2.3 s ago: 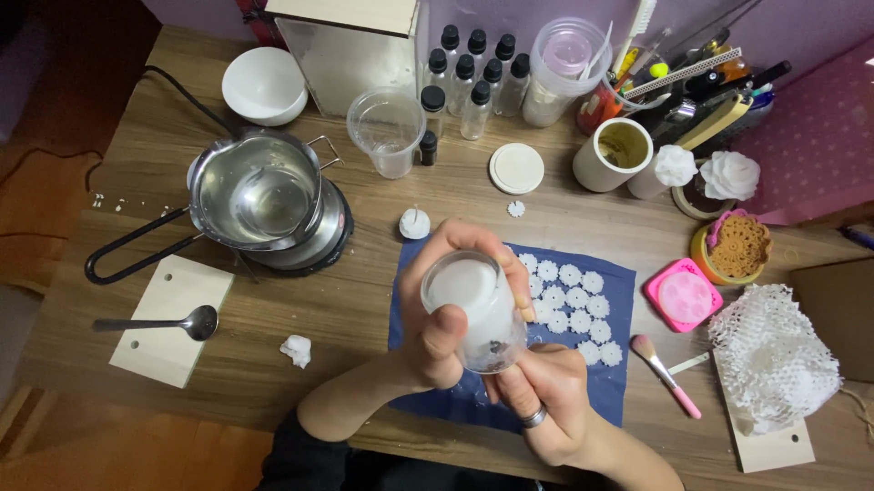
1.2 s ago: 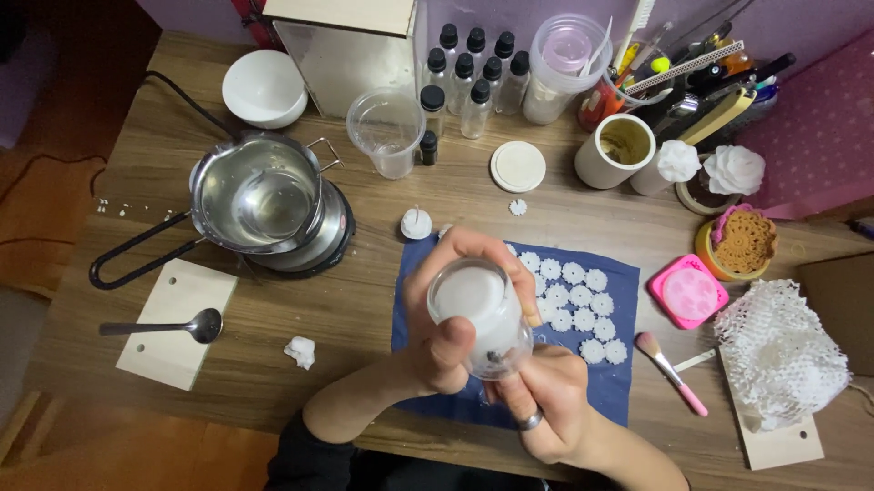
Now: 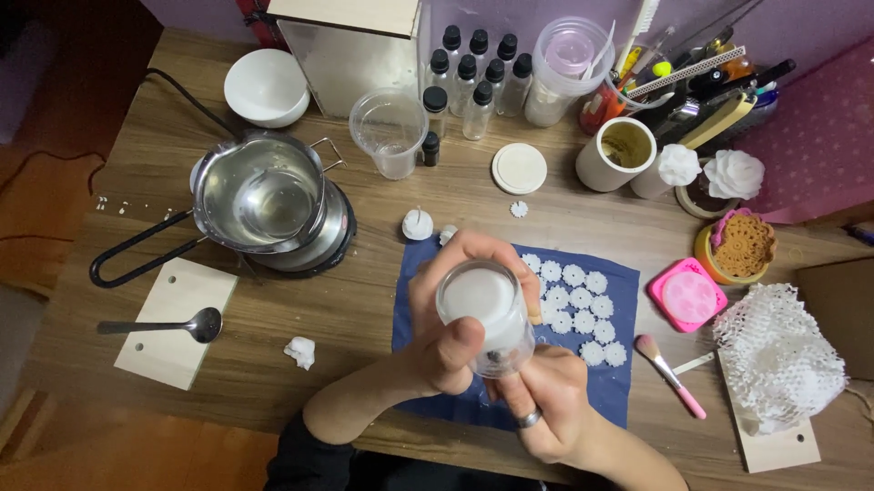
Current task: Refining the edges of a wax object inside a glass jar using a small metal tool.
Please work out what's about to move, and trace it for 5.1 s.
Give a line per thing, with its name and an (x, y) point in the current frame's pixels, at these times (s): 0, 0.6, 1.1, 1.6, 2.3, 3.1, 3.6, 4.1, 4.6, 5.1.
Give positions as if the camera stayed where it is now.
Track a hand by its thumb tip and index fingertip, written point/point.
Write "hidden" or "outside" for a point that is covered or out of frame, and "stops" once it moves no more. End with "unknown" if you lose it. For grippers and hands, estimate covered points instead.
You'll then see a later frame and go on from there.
glass jar with white wax: (486, 316) (458, 300) (476, 314) (477, 309) (494, 309) (489, 311) (489, 313) (496, 303) (493, 281) (499, 303)
small metal sculpting tool: (497, 371) (490, 353) (491, 368) (495, 362) (508, 361) (504, 363) (507, 363) (507, 360) (502, 336) (514, 355)
left hand: (473, 329)/(518, 275) (414, 289)/(487, 250) (453, 319)/(509, 271) (459, 316)/(503, 263) (457, 288)/(513, 242) (495, 315)/(516, 256) (474, 315)/(509, 252) (492, 312)/(519, 246) (487, 278)/(509, 227) (478, 303)/(566, 253)
right hand: (506, 374)/(497, 401) (497, 365)/(483, 392) (504, 374)/(485, 384) (509, 362)/(494, 376) (517, 374)/(500, 411) (516, 374)/(499, 395) (515, 367)/(504, 394) (509, 362)/(505, 395) (508, 344)/(501, 365) (519, 368)/(505, 395)

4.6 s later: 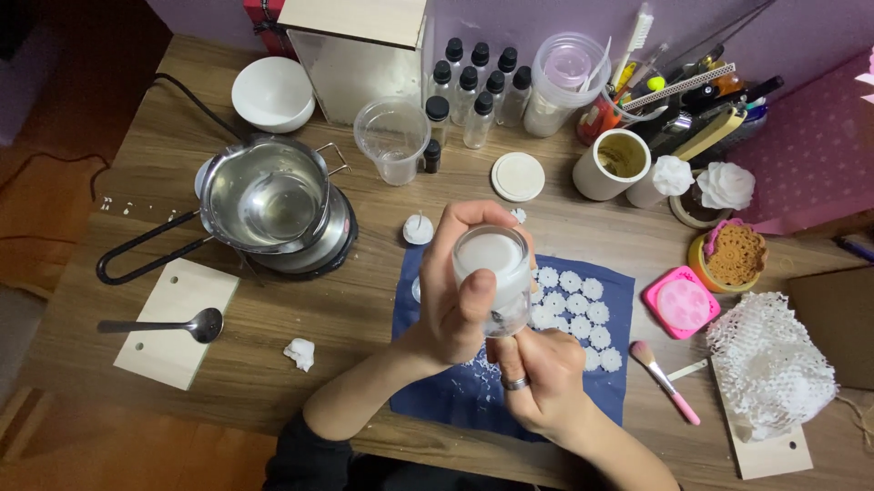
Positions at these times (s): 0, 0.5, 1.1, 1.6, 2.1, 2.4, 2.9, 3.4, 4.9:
glass jar with white wax: (493, 278) (498, 299) (496, 319) (491, 307) (488, 308) (491, 311) (492, 317) (483, 302) (496, 335)
small metal sculpting tool: (500, 336) (512, 352) (516, 367) (514, 355) (510, 355) (513, 357) (510, 366) (506, 355) (518, 377)
left hand: (487, 273)/(508, 228) (479, 297)/(563, 253) (478, 316)/(545, 303) (478, 298)/(531, 285) (475, 303)/(525, 289) (465, 297)/(534, 285) (456, 303)/(537, 295) (468, 300)/(523, 274) (457, 344)/(536, 309)
right hand: (506, 342)/(498, 365) (517, 364)/(503, 392) (513, 375)/(510, 414) (515, 360)/(510, 391) (511, 362)/(516, 399) (515, 367)/(501, 399) (511, 380)/(497, 404) (507, 369)/(499, 399) (519, 390)/(509, 419)

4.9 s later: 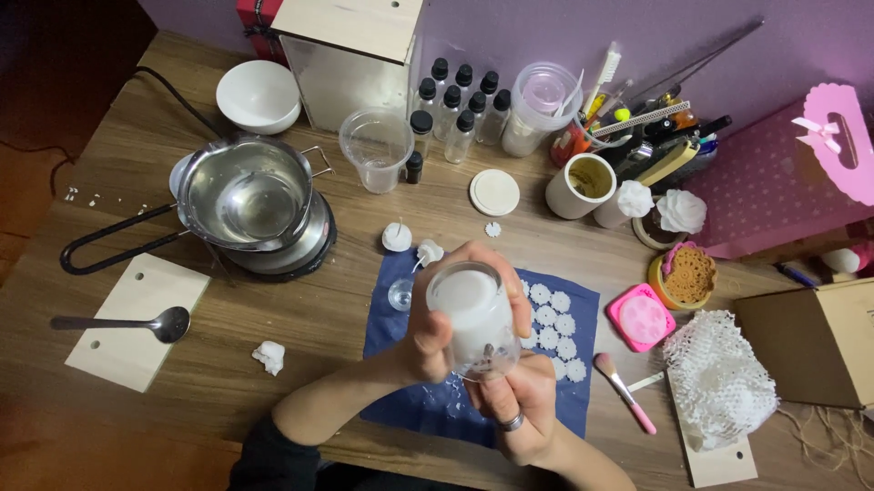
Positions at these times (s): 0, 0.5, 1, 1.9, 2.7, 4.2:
left hand: (439, 321)/(510, 299) (444, 316)/(504, 290) (450, 326)/(513, 299) (468, 316)/(504, 284) (466, 337)/(510, 296) (472, 316)/(528, 257)

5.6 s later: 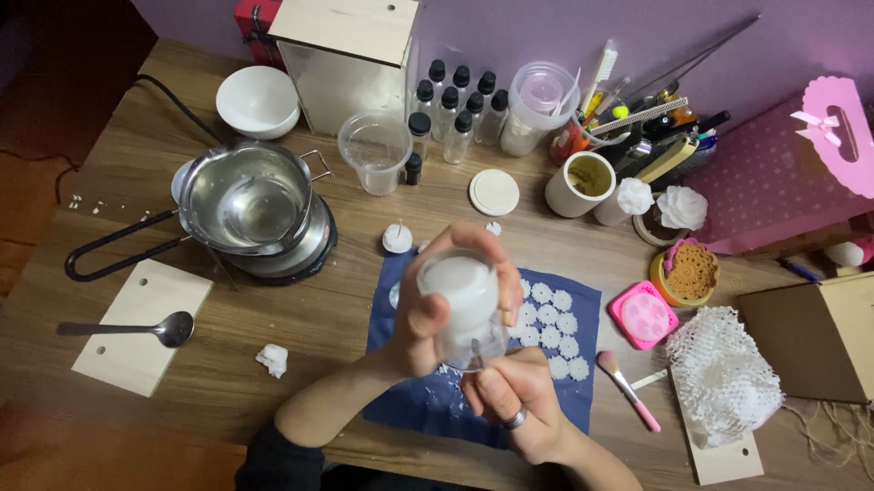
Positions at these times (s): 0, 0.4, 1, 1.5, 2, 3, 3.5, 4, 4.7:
glass jar with white wax: (463, 308) (474, 324) (468, 308) (462, 306) (477, 318) (487, 305) (477, 307) (470, 304) (478, 311)
small metal sculpting tool: (481, 363) (483, 379) (480, 365) (489, 360) (493, 363) (500, 352) (495, 353) (482, 358) (489, 358)
left hand: (445, 304)/(500, 269) (458, 337)/(515, 284) (468, 322)/(503, 270) (429, 306)/(489, 258) (454, 330)/(504, 272) (437, 292)/(520, 254) (449, 303)/(510, 264) (432, 303)/(502, 255) (463, 318)/(512, 270)
right hand: (486, 376)/(479, 416) (484, 390)/(475, 422) (493, 379)/(478, 395) (489, 369)/(485, 409) (499, 375)/(476, 406) (502, 363)/(494, 389) (498, 363)/(466, 391) (488, 372)/(454, 388) (493, 371)/(459, 387)

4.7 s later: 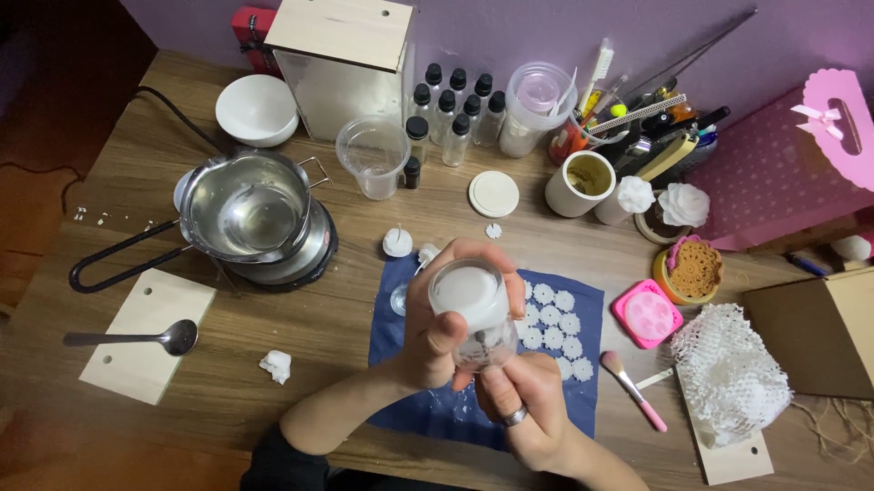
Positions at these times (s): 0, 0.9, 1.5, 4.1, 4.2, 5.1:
glass jar with white wax: (472, 314) (470, 307) (470, 301) (562, 343) (548, 323) (475, 265)
small metal sculpting tool: (488, 360) (498, 353) (496, 345) (660, 331) (635, 317) (517, 343)
left hand: (456, 321)/(507, 272) (439, 306)/(506, 262) (441, 290)/(505, 261) (359, 392)/(338, 397) (459, 305)/(490, 280) (415, 248)/(502, 217)
right hand: (491, 374)/(458, 390) (504, 370)/(483, 369) (501, 361)/(485, 375) (556, 407)/(611, 313) (540, 376)/(575, 304) (523, 366)/(504, 391)

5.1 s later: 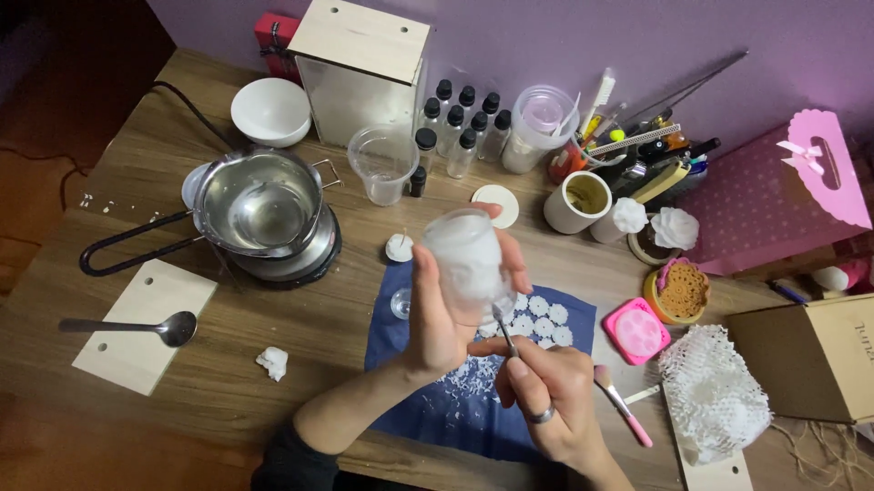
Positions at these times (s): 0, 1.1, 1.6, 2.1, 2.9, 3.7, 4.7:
glass jar with white wax: (470, 265) (494, 306) (488, 296) (498, 300) (493, 300) (494, 298) (484, 303)
left hand: (413, 247)/(496, 220) (475, 310)/(529, 265) (463, 292)/(514, 252) (476, 303)/(522, 256) (472, 312)/(501, 258) (448, 288)/(517, 240) (462, 323)/(496, 256)
right hand: (515, 362)/(497, 388) (516, 370)/(502, 354) (513, 361)/(507, 334) (515, 362)/(522, 335) (519, 360)/(521, 334) (517, 359)/(517, 329) (508, 362)/(514, 331)

